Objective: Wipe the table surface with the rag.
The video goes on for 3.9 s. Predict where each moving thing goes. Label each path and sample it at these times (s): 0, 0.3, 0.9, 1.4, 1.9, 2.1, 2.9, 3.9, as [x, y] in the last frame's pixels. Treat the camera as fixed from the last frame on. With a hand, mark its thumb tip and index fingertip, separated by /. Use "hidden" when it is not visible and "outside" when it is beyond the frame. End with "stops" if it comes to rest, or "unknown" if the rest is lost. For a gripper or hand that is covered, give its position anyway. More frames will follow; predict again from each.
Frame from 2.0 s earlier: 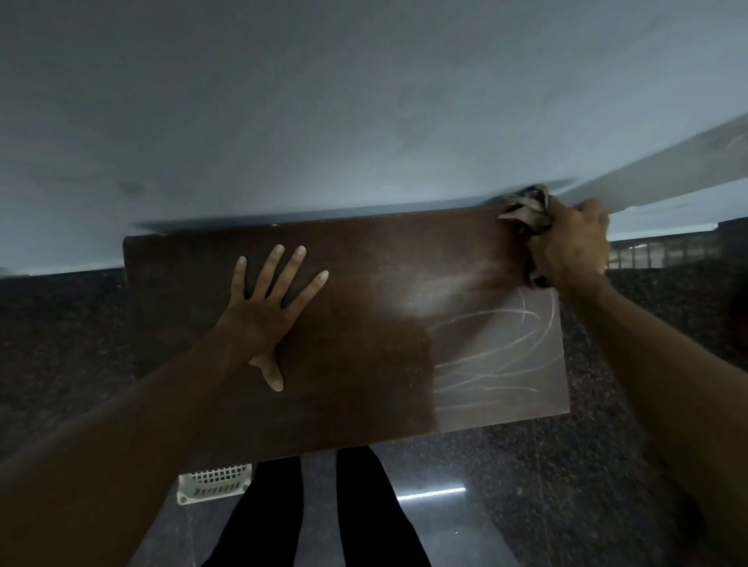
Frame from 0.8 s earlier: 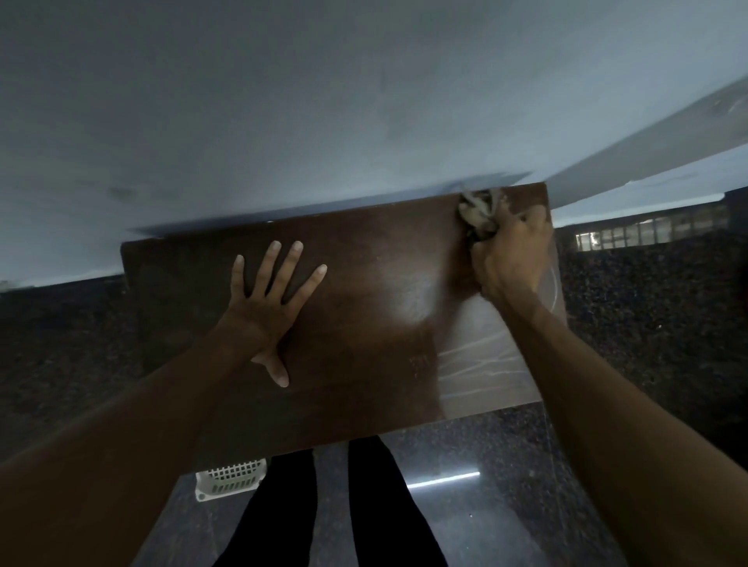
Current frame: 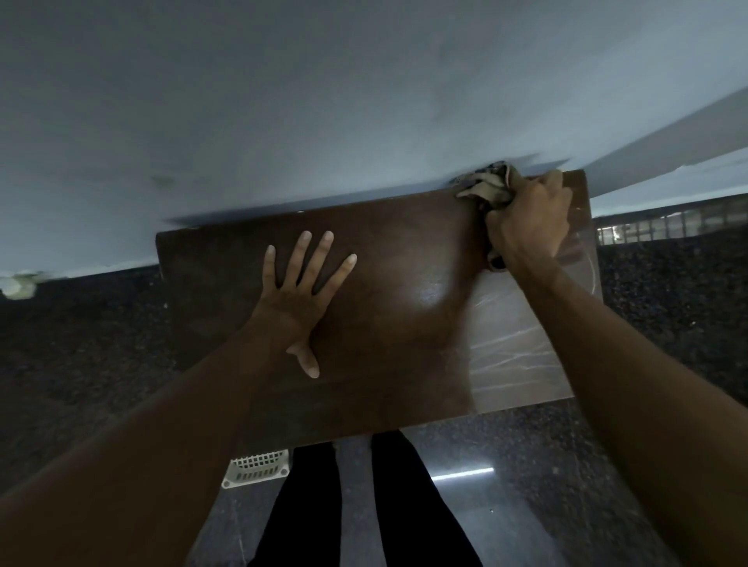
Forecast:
brown striped rag: [493, 196] [418, 266] [572, 228] [434, 330] [568, 195] [544, 215] [346, 368] [338, 384]
right hand: [509, 211]/[518, 191] [433, 297]/[436, 255] [592, 245]/[595, 209] [456, 365]/[449, 321] [585, 212]/[598, 180] [560, 236]/[572, 211] [365, 415]/[359, 351] [345, 432]/[352, 377]

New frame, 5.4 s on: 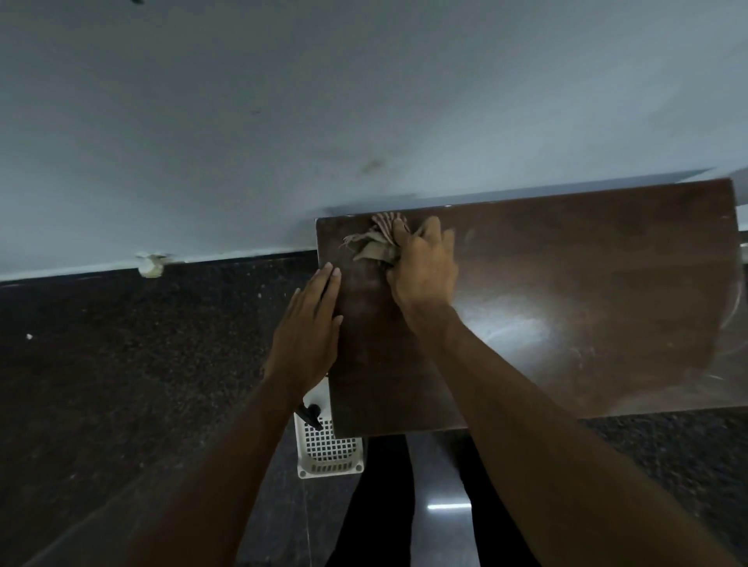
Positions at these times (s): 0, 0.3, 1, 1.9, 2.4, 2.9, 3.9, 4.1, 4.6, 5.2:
brown striped rag: [381, 238] [353, 344] [336, 283] [483, 220] [386, 255] [544, 306] [595, 410] [724, 397] [574, 405] [732, 317]
left hand: [337, 315]/[331, 272] [320, 314]/[321, 264] [310, 303]/[314, 255] [356, 293]/[341, 253] [373, 274]/[368, 237] [502, 299]/[501, 257] [557, 363]/[576, 295] [556, 363]/[575, 295] [561, 362]/[579, 294] [590, 386]/[582, 287]
right hand: [397, 263]/[402, 227] [375, 379]/[365, 324] [349, 289]/[338, 257] [496, 245]/[502, 196] [391, 274]/[394, 246] [562, 333]/[561, 288] [607, 452]/[618, 398] [738, 418]/outside [585, 446]/[586, 392] outside

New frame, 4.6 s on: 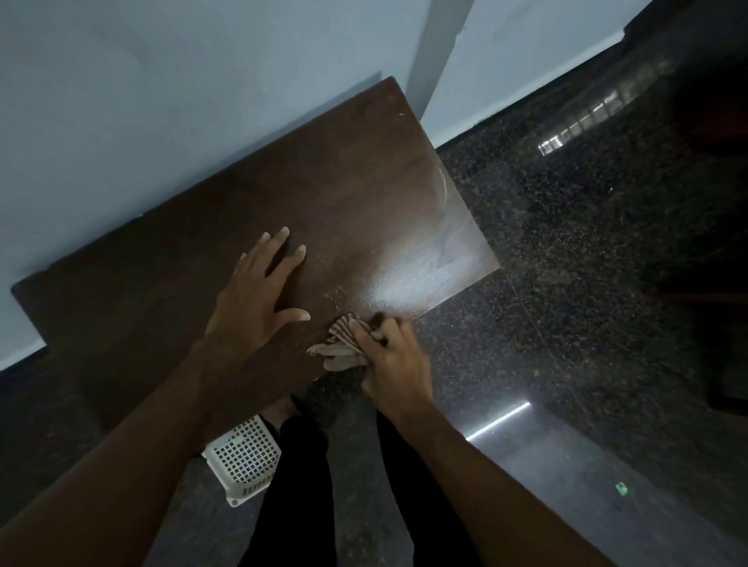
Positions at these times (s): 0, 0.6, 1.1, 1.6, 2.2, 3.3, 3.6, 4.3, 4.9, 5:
brown striped rag: [346, 344] [441, 201] [414, 150] [445, 277] [411, 121] [402, 109] [484, 245] [438, 165] [484, 276] [467, 292]
left hand: [310, 312]/[300, 243] [345, 322]/[302, 234] [346, 323]/[303, 234] [346, 323]/[301, 236] [342, 321]/[300, 234] [341, 319]/[301, 231] [342, 326]/[300, 236] [340, 333]/[301, 240] [327, 331]/[278, 271] [294, 347]/[255, 304]
right hand: [369, 374]/[352, 327] [464, 201]/[460, 183] [446, 160]/[438, 130] [459, 289]/[450, 259] [414, 110]/[429, 119] [406, 104]/[419, 106] [495, 254]/[497, 244] [445, 163]/[449, 171] [488, 278]/[497, 283] [465, 285]/[474, 293]

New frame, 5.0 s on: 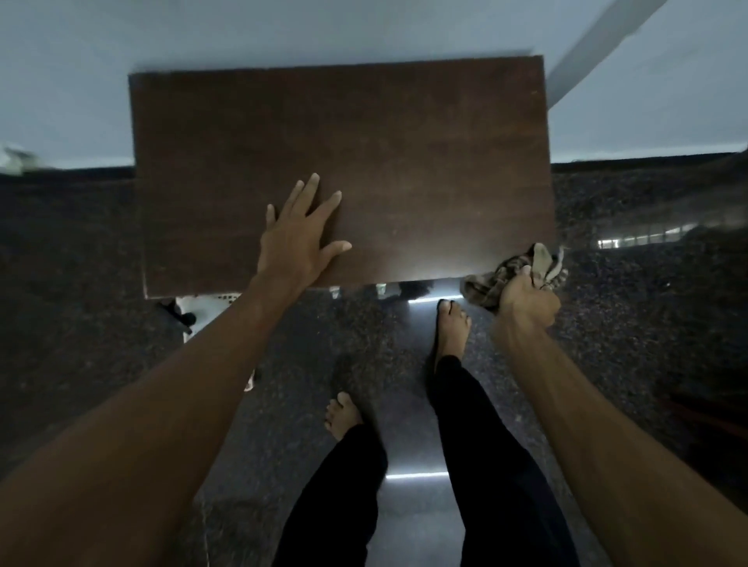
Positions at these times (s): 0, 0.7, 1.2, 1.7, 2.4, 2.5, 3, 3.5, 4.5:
brown striped rag: [522, 277] [349, 283] [343, 286] [96, 323] [235, 152] [257, 146] [197, 184] [116, 139] [361, 98]
left hand: [348, 243]/[333, 188] [261, 257]/[257, 214] [223, 255]/[251, 212] [120, 220]/[159, 189] [165, 222]/[152, 164] [174, 247]/[155, 166] [186, 281]/[154, 173] [187, 273]/[162, 175] [183, 272]/[152, 173]
right hand: [527, 266]/[526, 283] [358, 279]/[358, 293] [345, 274]/[340, 294] [89, 304]/[119, 313] [249, 152]/[251, 131] [275, 154]/[275, 130] [216, 199]/[221, 176] [133, 134]/[132, 114] [376, 110]/[383, 91]

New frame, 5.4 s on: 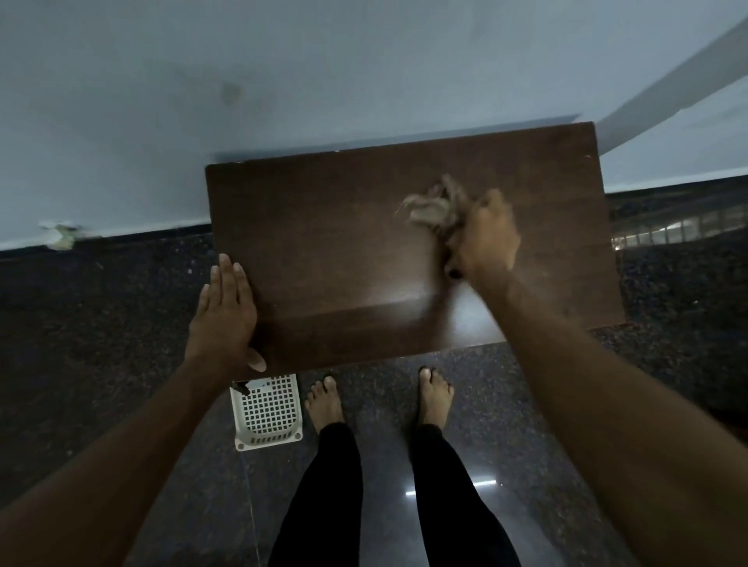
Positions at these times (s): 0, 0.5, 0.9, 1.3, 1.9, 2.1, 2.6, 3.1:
brown striped rag: [439, 214] [348, 298] [535, 295] [588, 272] [376, 241] [303, 233] [412, 163] [259, 170]
left hand: [265, 368]/[230, 265] [264, 366]/[234, 265] [298, 344]/[237, 262] [319, 337]/[234, 266] [326, 333]/[231, 268] [327, 331]/[232, 266] [329, 329]/[241, 271] [335, 324]/[238, 264]
right hand: [468, 219]/[470, 200] [375, 304]/[363, 266] [566, 311]/[559, 278] [622, 293]/[628, 277] [398, 266]/[399, 230] [328, 252]/[324, 216] [434, 175]/[434, 151] [281, 186]/[284, 158]

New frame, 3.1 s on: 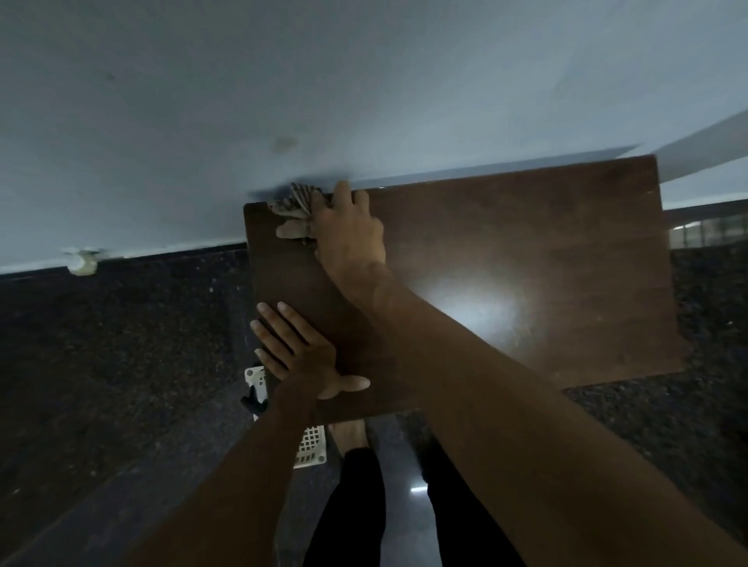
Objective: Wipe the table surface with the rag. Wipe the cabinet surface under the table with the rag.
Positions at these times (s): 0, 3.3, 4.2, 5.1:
brown striped rag: [299, 213] hidden [437, 408] [446, 403]

